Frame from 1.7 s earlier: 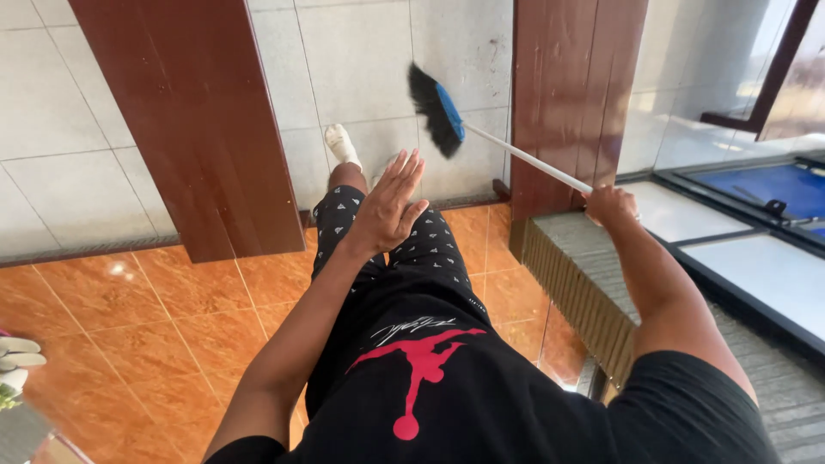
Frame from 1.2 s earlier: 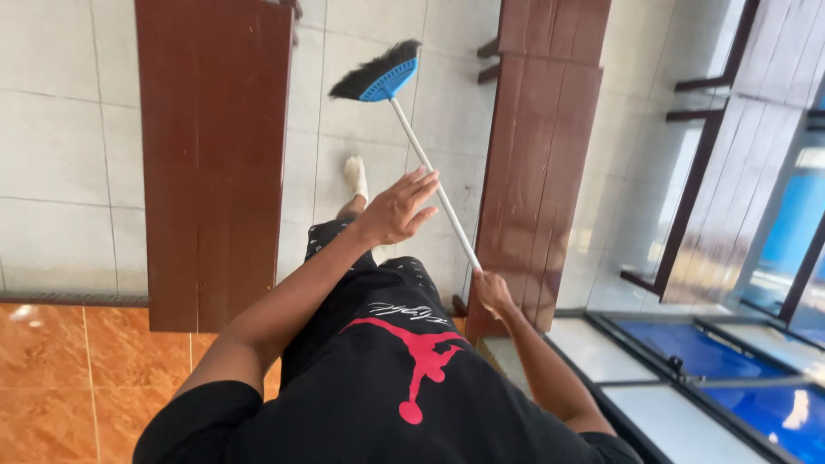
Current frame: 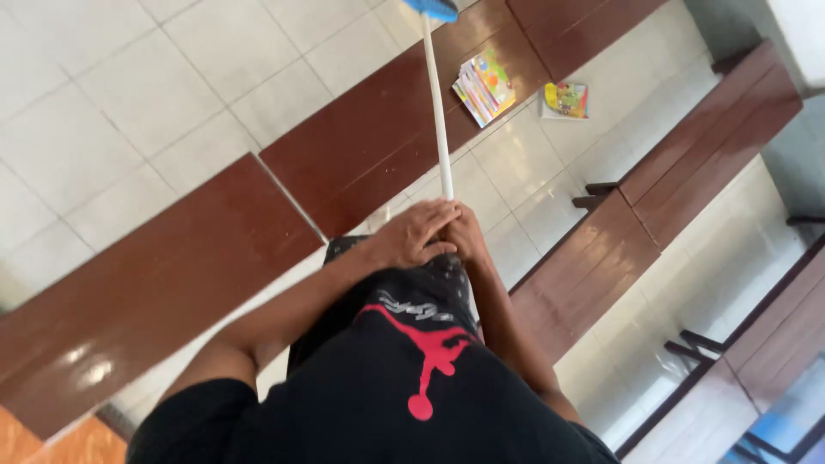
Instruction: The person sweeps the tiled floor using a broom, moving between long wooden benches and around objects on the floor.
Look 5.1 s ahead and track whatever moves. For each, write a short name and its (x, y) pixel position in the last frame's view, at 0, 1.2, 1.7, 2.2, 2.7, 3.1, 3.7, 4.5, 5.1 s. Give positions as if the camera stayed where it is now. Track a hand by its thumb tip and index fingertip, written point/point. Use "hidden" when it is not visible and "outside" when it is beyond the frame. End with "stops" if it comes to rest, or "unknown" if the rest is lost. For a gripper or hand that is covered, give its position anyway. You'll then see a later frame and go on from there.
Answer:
blue broom with white handle: (434, 88) outside outside outside outside outside outside outside (103, 95)
left hand: (457, 253)/(459, 209) outside outside outside outside outside outside outside outside
right hand: (441, 213)/(434, 211) outside outside outside outside outside outside (67, 75)/(93, 86) (31, 164)/(57, 178)

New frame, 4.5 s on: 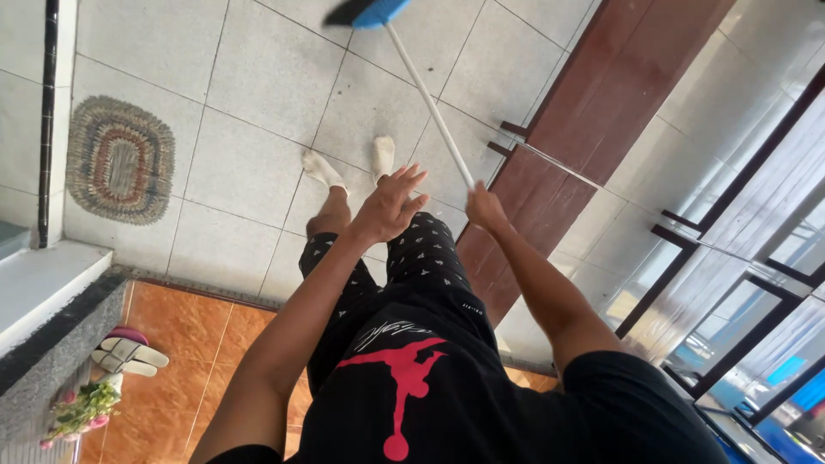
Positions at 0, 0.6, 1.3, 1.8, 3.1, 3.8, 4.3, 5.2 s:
blue broom with white handle: (420, 88) (441, 174) (451, 200) (427, 285) (387, 292) (172, 178) (270, 209) (223, 297)
left hand: (426, 199)/(424, 171) (394, 275)/(396, 248) (396, 348)/(401, 323) (384, 372)/(390, 348) (292, 390)/(305, 363) (156, 325)/(158, 298) (206, 355)/(217, 327) (261, 409)/(266, 381)
right hand: (468, 191)/(477, 185) (444, 259)/(453, 256) (432, 253)/(437, 255) (412, 361)/(418, 363) (395, 377)/(403, 378) (173, 191)/(186, 195) (325, 301)/(334, 296) (290, 318)/(296, 308)

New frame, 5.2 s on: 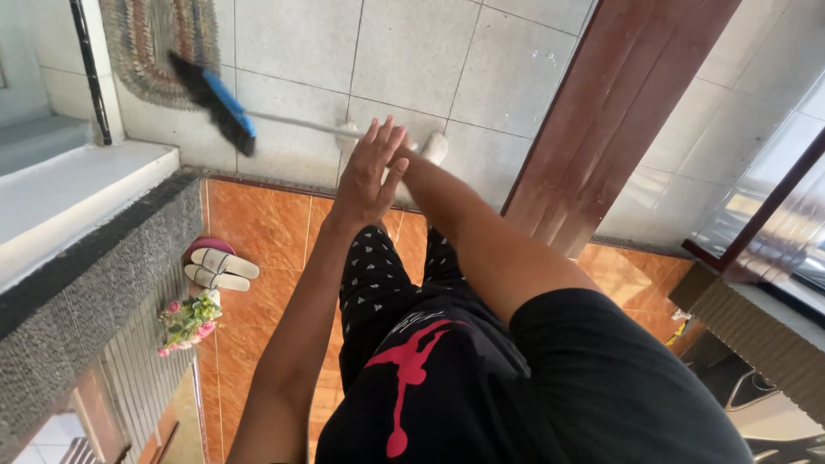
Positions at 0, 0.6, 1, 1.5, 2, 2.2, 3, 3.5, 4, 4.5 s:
blue broom with white handle: (307, 124) (512, 125) (343, 167) (480, 78) (539, 52) outside (583, 4) outside outside outside
left hand: (404, 161)/(401, 128) (521, 208)/(522, 173) (497, 192)/(495, 161) (521, 197)/(517, 162) (539, 139)/(548, 101) (515, 77)/(524, 41) outside outside outside outside
right hand: (390, 147)/(394, 136) (600, 199)/(600, 188) (427, 184)/(430, 174) (569, 140)/(574, 127) (604, 155)/(610, 163) (489, 96)/(495, 103) (606, 107)/(616, 119) outside outside outside

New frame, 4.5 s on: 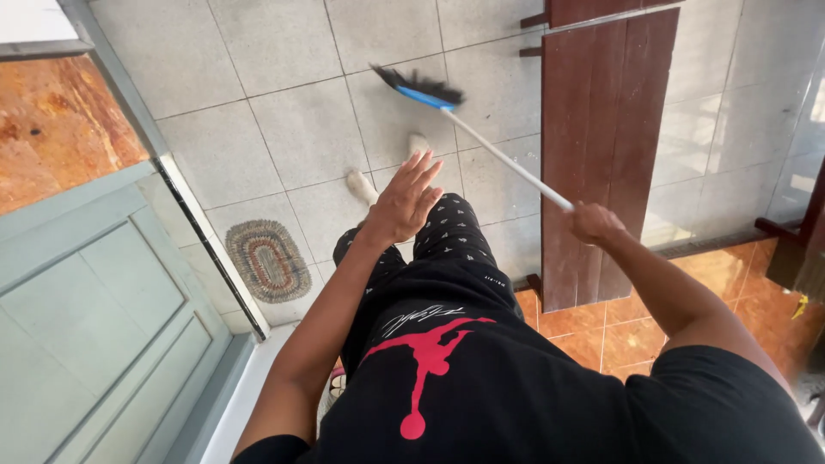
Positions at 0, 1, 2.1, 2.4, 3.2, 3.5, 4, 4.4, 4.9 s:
blue broom with white handle: (492, 150) (462, 200) (331, 134) (437, 168) (448, 233) (474, 223) (472, 230) (400, 294) (393, 277)
left hand: (439, 191)/(439, 161) (369, 291)/(376, 267) (422, 271)/(426, 249) (461, 268)/(467, 247) (411, 305)/(424, 296) (430, 287)/(442, 280) (439, 284)/(451, 275) (399, 310)/(413, 302) (424, 314)/(443, 307)
right hand: (567, 209)/(575, 210) (499, 265)/(506, 266) (367, 203)/(372, 208) (448, 250)/(450, 255) (351, 275)/(369, 276) (394, 233)/(407, 233) (408, 250)/(422, 254) (312, 341)/(312, 346) (375, 243)/(365, 246)

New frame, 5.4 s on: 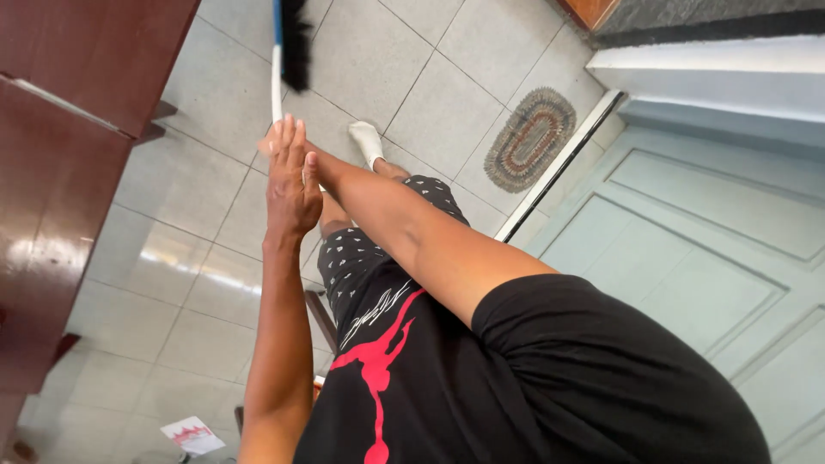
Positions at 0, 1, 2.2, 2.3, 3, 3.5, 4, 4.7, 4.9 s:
blue broom with white handle: (276, 75) (315, 96) (500, 188) (478, 179) (349, 106) (436, 208) (250, 117) (555, 109) (627, 129)
left hand: (313, 151)/(303, 121) (286, 178)/(293, 142) (384, 234)/(396, 209) (371, 232)/(383, 207) (327, 180)/(335, 151) (355, 213)/(365, 186) (292, 185)/(296, 152) (504, 138)/(509, 110) (577, 133)/(582, 107)
right hand: (285, 120)/(283, 126) (302, 138)/(289, 132) (469, 238)/(475, 233) (435, 217)/(441, 213) (382, 196)/(385, 197) (432, 272)/(452, 262) (259, 177)/(268, 163) (559, 197)/(568, 170) (615, 182)/(624, 167)

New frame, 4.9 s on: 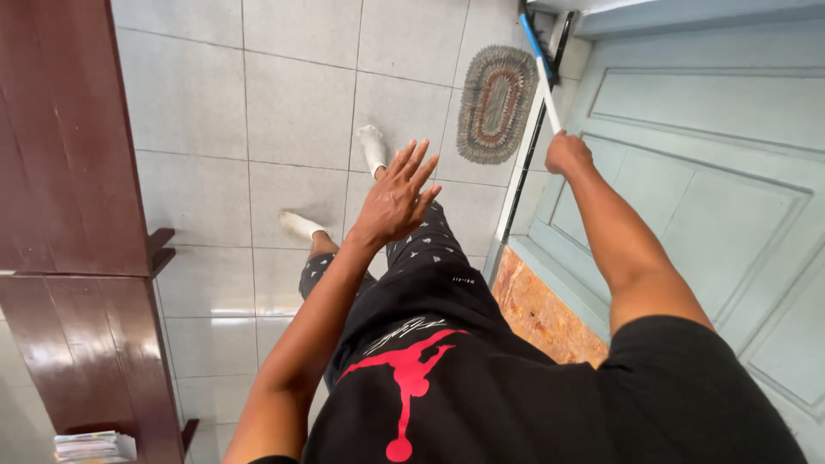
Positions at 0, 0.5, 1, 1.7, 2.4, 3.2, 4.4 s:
blue broom with white handle: (548, 93) (379, 76) (375, 53) (154, 96) (215, 127) (168, 249) (178, 253)
left hand: (433, 188)/(432, 155) (434, 158)/(430, 126) (363, 163)/(341, 131) (167, 216)/(134, 190) (142, 252)/(123, 223) (148, 345)/(128, 339) (234, 447)/(219, 439)
right hand: (556, 154)/(563, 131) (393, 152)/(394, 147) (436, 131)/(424, 103) (209, 143)/(206, 141) (294, 186)/(295, 172) (226, 213)/(244, 203) (183, 207)/(188, 181)

